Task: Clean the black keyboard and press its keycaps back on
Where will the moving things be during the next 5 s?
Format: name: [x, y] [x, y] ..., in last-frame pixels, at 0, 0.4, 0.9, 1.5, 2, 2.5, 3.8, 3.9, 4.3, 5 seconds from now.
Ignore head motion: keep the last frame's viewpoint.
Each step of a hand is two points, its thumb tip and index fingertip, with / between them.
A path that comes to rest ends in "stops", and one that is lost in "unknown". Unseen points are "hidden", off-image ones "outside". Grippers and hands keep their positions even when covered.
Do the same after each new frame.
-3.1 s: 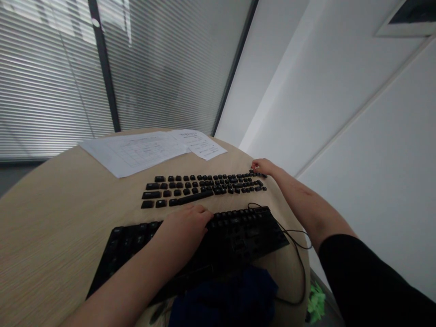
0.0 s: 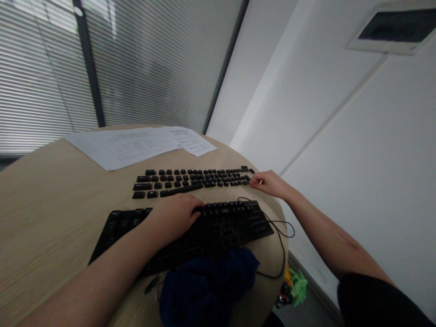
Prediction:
small black keycap: [243, 167] [243, 167] [243, 166] [243, 154] [260, 202] [257, 203] [257, 204] [256, 204] [254, 203] [251, 202]
right hand: [252, 185]/[250, 187] [244, 165]/[244, 163] [242, 167]/[243, 164] [245, 156]/[243, 154] [261, 206]/[258, 205] [258, 207]/[254, 206] [258, 208]/[253, 206] [257, 208]/[253, 206] [255, 212]/[251, 202] [253, 179]/[251, 184]

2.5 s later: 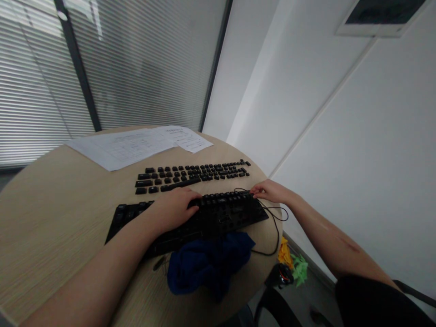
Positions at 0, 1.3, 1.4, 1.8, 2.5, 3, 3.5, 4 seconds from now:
small black keycap: [242, 160] [242, 160] [242, 160] [242, 160] [242, 160] [242, 160] [240, 160] [254, 175]
left hand: [196, 207]/[200, 199] [196, 207]/[201, 198] [197, 207]/[201, 197] [195, 207]/[200, 198] [193, 209]/[200, 199] [190, 211]/[200, 202] [188, 213]/[200, 202] [192, 209]/[201, 200]
right hand: [254, 197]/[250, 196] [253, 198]/[249, 196] [253, 198]/[249, 196] [250, 201]/[246, 192] [248, 171]/[247, 176] [240, 157]/[242, 155] [237, 156]/[240, 155] [253, 175]/[256, 177]

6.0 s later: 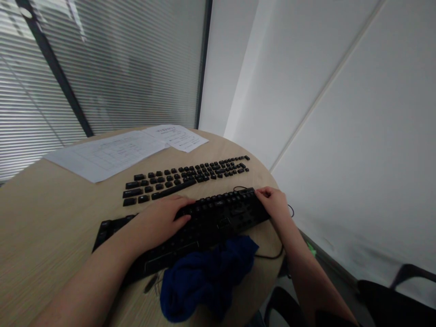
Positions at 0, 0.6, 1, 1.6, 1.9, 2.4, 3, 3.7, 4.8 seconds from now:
left hand: [189, 214]/[195, 203] [189, 214]/[195, 202] [189, 214]/[195, 202] [190, 214]/[196, 203] [189, 214]/[195, 202] [188, 214]/[195, 202] [183, 198]/[188, 196] [132, 178]/[138, 178] [138, 182]/[142, 180]
right hand: [257, 192]/[256, 195] [258, 193]/[257, 192] [258, 194]/[256, 194] [258, 195]/[255, 195] [258, 196]/[255, 197] [263, 194]/[256, 192] [260, 196]/[253, 195] [213, 189]/[202, 191] [215, 205]/[205, 209]

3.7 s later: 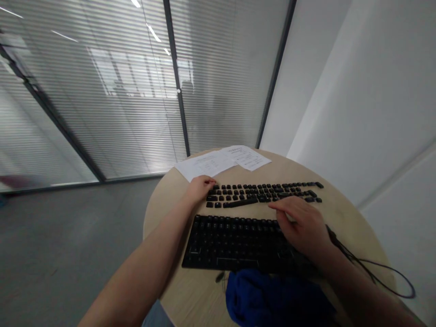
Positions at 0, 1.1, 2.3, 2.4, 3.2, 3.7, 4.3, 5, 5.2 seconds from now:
small black keycap: [216, 186] [217, 187] [198, 225] [196, 226] stops
left hand: [214, 183]/[217, 183] [216, 186]/[218, 185] [195, 230]/[197, 225] [195, 231]/[198, 227] [195, 235]/[202, 232] [195, 237]/[201, 237] [198, 235]/[195, 246] [190, 235]/[196, 222] [183, 238]/[199, 233]
right hand: [281, 209]/[270, 207] [281, 225]/[271, 225] [270, 231]/[261, 234] [270, 232]/[260, 234] [274, 229]/[264, 232] [271, 230]/[262, 233] [264, 231]/[256, 233] stops

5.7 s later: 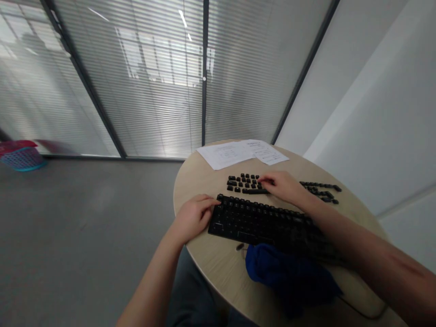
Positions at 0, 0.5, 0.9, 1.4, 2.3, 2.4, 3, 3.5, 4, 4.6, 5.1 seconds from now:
small black keycap: [243, 175] [243, 175] [242, 174] [239, 177] [226, 211] [226, 212] [226, 214] hidden hidden hidden hidden
left hand: [207, 210]/[221, 205] [210, 207]/[217, 203] [210, 208]/[217, 207] [209, 211]/[219, 208] [208, 211]/[217, 206] [207, 212]/[217, 208] [208, 219]/[218, 215] [220, 220]/[230, 217] [225, 227]/[235, 219] [215, 219]/[224, 211] [215, 217]/[223, 211]
right hand: [263, 183]/[257, 184] [246, 173]/[244, 174] [245, 175]/[243, 175] [241, 178]/[239, 178] [228, 215]/[228, 217] [228, 216]/[228, 217] [227, 217]/[228, 218] [238, 197]/[237, 202] [256, 170]/[253, 169] [249, 175]/[247, 175] [244, 180]/[243, 177]

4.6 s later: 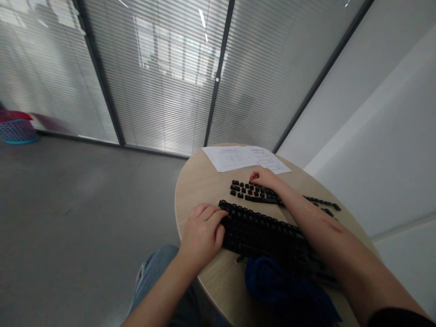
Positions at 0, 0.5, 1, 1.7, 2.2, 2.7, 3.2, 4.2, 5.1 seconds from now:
small black keycap: [251, 182] [248, 184] [235, 217] [235, 219] [235, 219] [236, 219] [236, 219] hidden hidden
small black keycap: [257, 184] [257, 184] [257, 184] [257, 184] [257, 184] [257, 184] [257, 184] [257, 184] [251, 210]
left hand: [219, 223]/[229, 216] [218, 221]/[227, 216] [219, 220]/[224, 212] [218, 221]/[224, 212] [219, 222]/[224, 212] [218, 222]/[224, 211] [219, 221]/[225, 211] [236, 236]/[246, 225] [222, 220]/[228, 211]
right hand: [253, 182]/[251, 181] [250, 186]/[248, 183] [238, 220]/[235, 221] [239, 223]/[236, 224] [241, 224]/[234, 224] [240, 224]/[239, 232] [241, 225]/[239, 231] [263, 181]/[259, 179] [254, 213]/[248, 212]

